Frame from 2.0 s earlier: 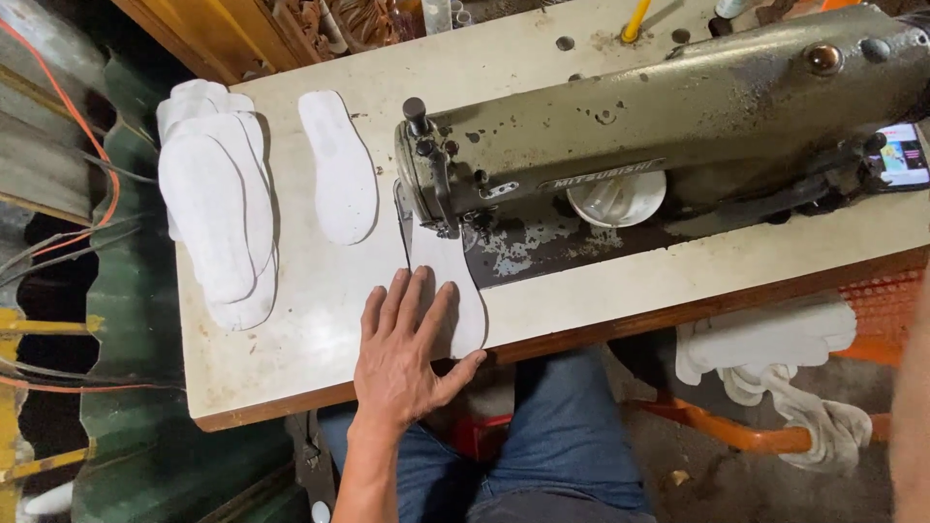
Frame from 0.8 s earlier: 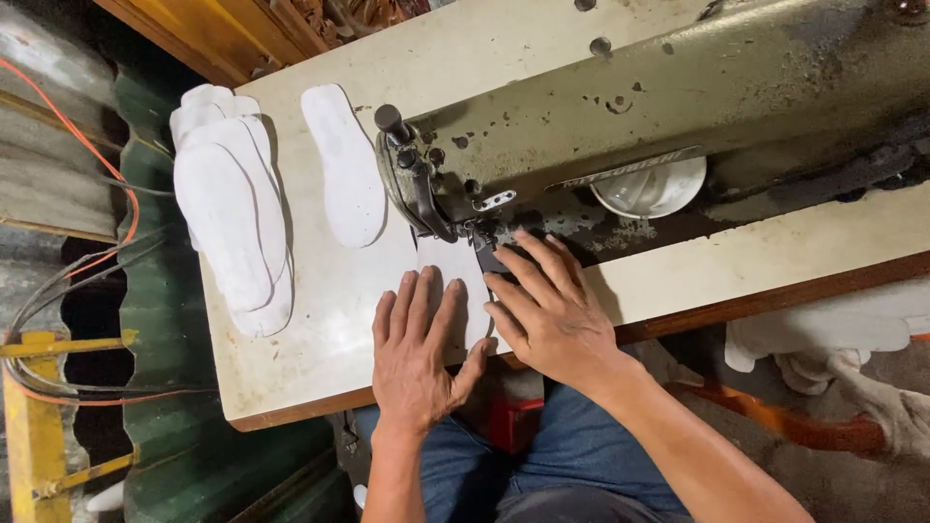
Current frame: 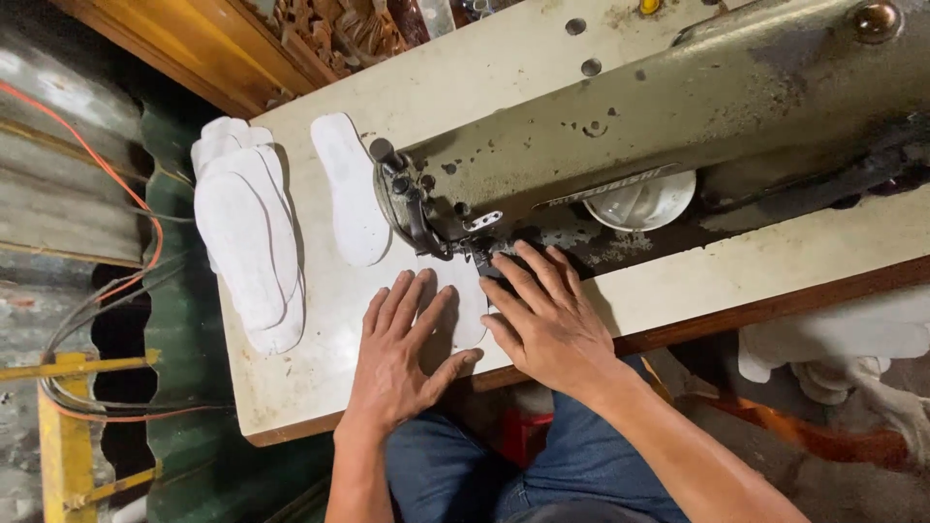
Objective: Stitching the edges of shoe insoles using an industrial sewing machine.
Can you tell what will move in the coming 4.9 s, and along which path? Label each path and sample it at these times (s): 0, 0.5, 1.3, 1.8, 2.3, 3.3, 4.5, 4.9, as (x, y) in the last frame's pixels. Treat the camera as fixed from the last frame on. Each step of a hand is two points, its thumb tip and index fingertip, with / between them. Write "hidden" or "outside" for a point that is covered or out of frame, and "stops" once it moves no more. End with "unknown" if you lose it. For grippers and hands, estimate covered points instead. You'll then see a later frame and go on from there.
white shoe insole: (452, 270) (454, 259) (449, 242) (437, 229) (432, 218) (403, 245) (453, 315) (461, 325)
white shoe insole: (352, 189) (351, 189) (301, 199) stops
left hand: (473, 354)/(450, 287) (429, 296)/(409, 254) (398, 261)/(391, 244) (429, 255)/(427, 223) (422, 249)/(416, 213) (400, 275)/(384, 244) (481, 416)/(460, 379) (470, 411)/(454, 375)

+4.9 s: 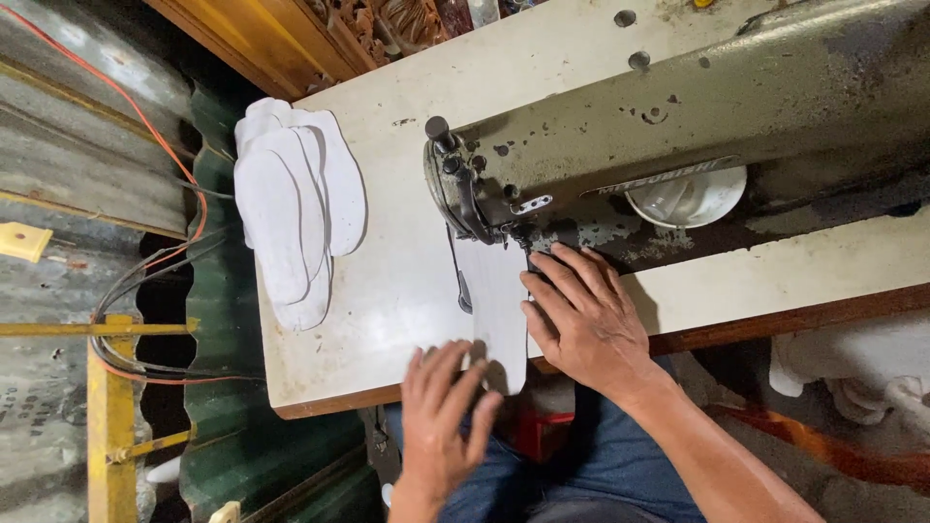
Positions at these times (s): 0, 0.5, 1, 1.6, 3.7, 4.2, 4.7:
white shoe insole: (494, 309) (498, 297) (498, 297) (495, 290) (523, 267) (516, 259) (497, 256)
white shoe insole: (339, 180) (339, 180) (253, 193) (308, 203) stops
left hand: (497, 395)/(483, 359) (359, 232)/(348, 235) (231, 257)/(242, 256) (466, 351)/(444, 311) unknown
right hand: (526, 303)/(523, 275) (527, 304)/(526, 277) (529, 304)/(529, 280) (528, 307)/(527, 274) (547, 333)/(534, 288) (538, 348)/(530, 287) (534, 335)/(547, 277)

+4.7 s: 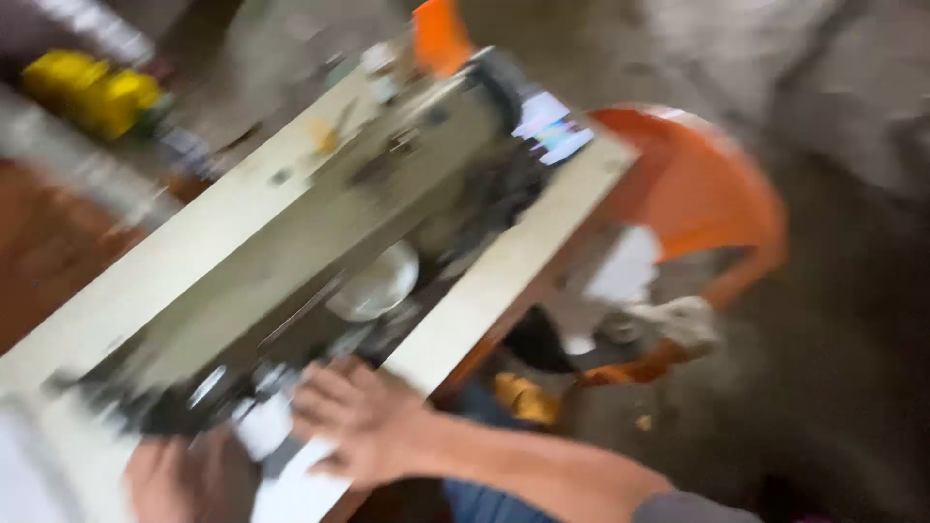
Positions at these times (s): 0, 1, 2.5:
white shoe insole: (256, 421) (218, 396) hidden
left hand: (225, 443)/(219, 458) (215, 427)/(194, 394) unknown
right hand: (306, 477)/(291, 418) (287, 492)/(278, 429) (298, 483)/(286, 424)

